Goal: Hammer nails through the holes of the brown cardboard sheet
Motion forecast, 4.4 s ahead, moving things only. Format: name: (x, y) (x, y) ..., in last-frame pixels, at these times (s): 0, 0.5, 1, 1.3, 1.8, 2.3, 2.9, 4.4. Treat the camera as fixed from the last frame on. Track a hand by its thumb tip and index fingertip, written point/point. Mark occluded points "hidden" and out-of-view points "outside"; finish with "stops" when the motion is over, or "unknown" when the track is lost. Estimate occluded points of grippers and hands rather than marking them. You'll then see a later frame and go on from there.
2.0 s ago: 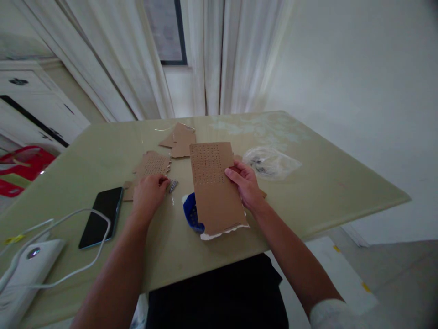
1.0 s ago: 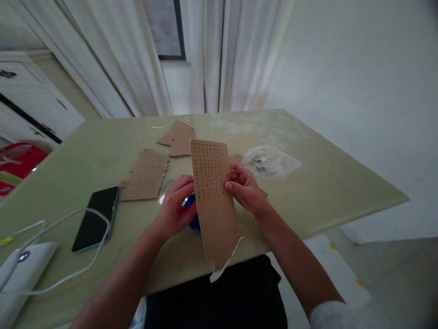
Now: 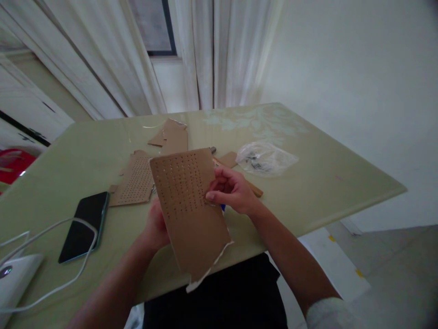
brown perforated cardboard sheet with white torn edge: (191, 210) (203, 193) (204, 199) (204, 199) (205, 200) (213, 185) (205, 197) (201, 198)
left hand: (195, 215)/(193, 207) (164, 181)/(164, 163) (203, 204)/(213, 194) (200, 202)/(216, 188) (197, 201)/(214, 188) (157, 168)/(145, 160) (171, 174)/(175, 179) (162, 169)/(168, 175)
right hand: (207, 199)/(211, 181) (211, 177)/(218, 167) (207, 181)/(214, 169) (207, 180)/(213, 168) (207, 181)/(213, 168) (221, 167)/(225, 159) (208, 180)/(214, 173) (204, 179)/(211, 176)

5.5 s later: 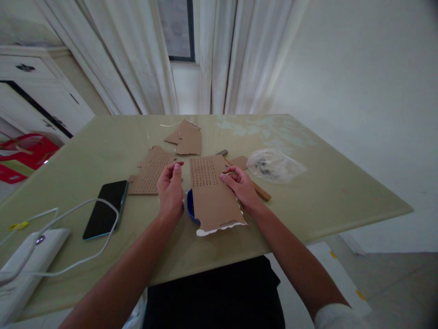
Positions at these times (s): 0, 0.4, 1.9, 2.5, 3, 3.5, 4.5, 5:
hammer with wooden handle: (233, 167) (233, 167) (233, 167) (233, 167) (233, 167) (233, 167) (246, 150) (225, 170)
small metal nail: (179, 162) (184, 159) (193, 185) stops
left hand: (179, 164)/(182, 166) (182, 161)/(180, 159) (190, 181)/(191, 185) (190, 181)/(191, 185) (190, 181)/(190, 185) (190, 181)/(191, 186) (193, 182)/(194, 185) (194, 182)/(196, 186)
right hand: (219, 175)/(225, 174) (218, 175)/(223, 176) (214, 187)/(223, 177) (214, 187)/(223, 178) (214, 185)/(223, 177) (224, 170)/(227, 174) (247, 167)/(246, 174) (231, 190)/(237, 202)

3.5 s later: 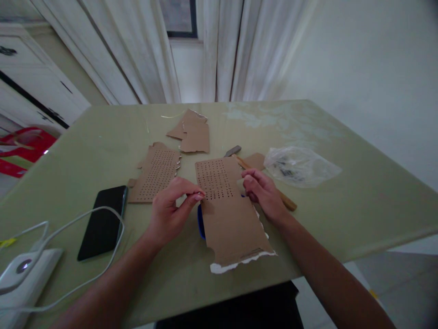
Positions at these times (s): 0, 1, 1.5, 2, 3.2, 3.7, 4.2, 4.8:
hammer with wooden handle: (246, 166) (265, 148) (239, 175) (240, 175) (234, 188) (235, 187) (305, 145) (290, 133)
left hand: (201, 193)/(202, 198) (205, 195)/(205, 197) (207, 195)/(207, 197) (207, 194)/(206, 197) (213, 211)/(209, 197) (214, 212)/(211, 195) (188, 181)/(186, 182) (186, 185)/(186, 189)
right hand: (243, 176)/(244, 178) (279, 177)/(272, 183) (262, 216)/(266, 227) (262, 221)/(267, 231) (255, 223)/(261, 234) (252, 223)/(260, 237) (302, 173)/(287, 180) (287, 148)/(274, 159)

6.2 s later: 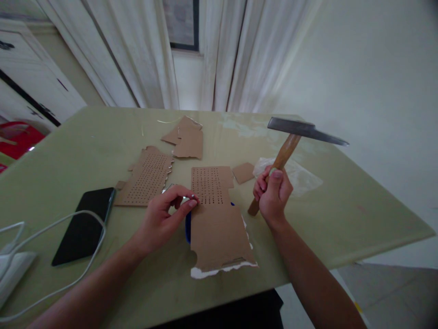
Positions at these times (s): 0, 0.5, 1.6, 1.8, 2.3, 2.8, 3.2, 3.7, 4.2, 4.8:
hammer with wooden handle: (286, 151) (284, 150) (227, 192) (228, 191) (222, 199) (227, 196) (226, 198) (229, 191) (290, 149) (287, 151)
small metal nail: hidden hidden hidden hidden hidden hidden hidden hidden (183, 194) (178, 181)
left hand: (193, 200)/(195, 202) (194, 200)/(196, 203) (199, 201)/(201, 203) (200, 200)/(203, 201) (200, 203)/(204, 203) (202, 211)/(203, 203) (204, 214)/(204, 191) (203, 214)/(202, 189) (179, 194)/(177, 196) (174, 185)/(176, 183)
right hand: (278, 167)/(265, 176) (276, 167)/(265, 177) (250, 219)/(265, 238) (250, 218)/(264, 236) (245, 219)/(258, 237) (244, 221)/(256, 239) (241, 220)/(251, 236) (244, 211)/(254, 226) (277, 162)/(267, 171) (275, 168)/(266, 175)

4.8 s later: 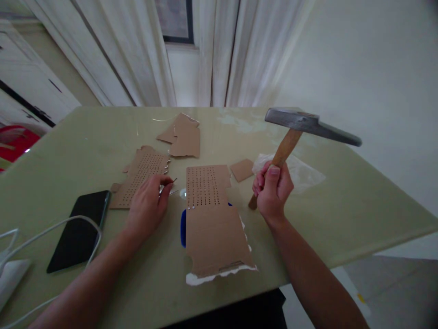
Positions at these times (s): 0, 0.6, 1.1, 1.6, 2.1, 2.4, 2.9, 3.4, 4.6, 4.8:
hammer with wooden handle: (286, 146) (280, 149) (279, 148) (277, 148) (270, 148) (260, 150) (269, 147) (238, 183) (227, 193) (220, 203)
small metal nail: (174, 181) (196, 203) (198, 203) (198, 203) (200, 202) (201, 202) (202, 201) (203, 201) (200, 201) (198, 207)
left hand: (170, 185)/(172, 184) (188, 200)/(189, 201) (189, 201)/(191, 202) (190, 203)/(194, 204) (192, 202)/(198, 203) (196, 201)/(199, 201) (198, 199)/(200, 198) (199, 200)/(202, 199) (198, 203)/(200, 207) (198, 205)/(199, 210)
right hand: (274, 165)/(265, 173) (268, 169)/(260, 176) (268, 169)/(260, 176) (267, 168)/(259, 176) (261, 169)/(255, 176) (255, 171)/(249, 178) (262, 167)/(253, 176) (257, 207)/(271, 224) (246, 222)/(264, 242) (243, 222)/(261, 244)

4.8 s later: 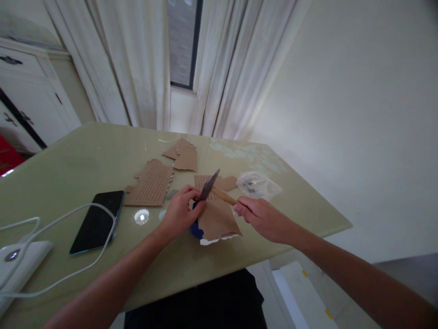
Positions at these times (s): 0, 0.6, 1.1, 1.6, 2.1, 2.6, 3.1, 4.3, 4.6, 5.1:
hammer with wooden handle: (221, 194) (221, 195) (223, 189) (256, 161) (253, 160) (253, 158) (251, 158) stops
small metal nail: hidden hidden hidden hidden (177, 197) (195, 194) (203, 201) stops
left hand: (203, 200)/(203, 204) (209, 205)/(206, 196) (207, 201)/(202, 192) (180, 179)/(178, 182) (177, 196)/(176, 199) (193, 193)/(192, 191) (198, 198)/(198, 198) stops
right hand: (235, 204)/(245, 217) (234, 207)/(244, 220) (234, 202)/(243, 214) (250, 168)/(243, 176) (248, 167)/(242, 174) (249, 167)/(242, 175) (246, 167)/(240, 175) stops

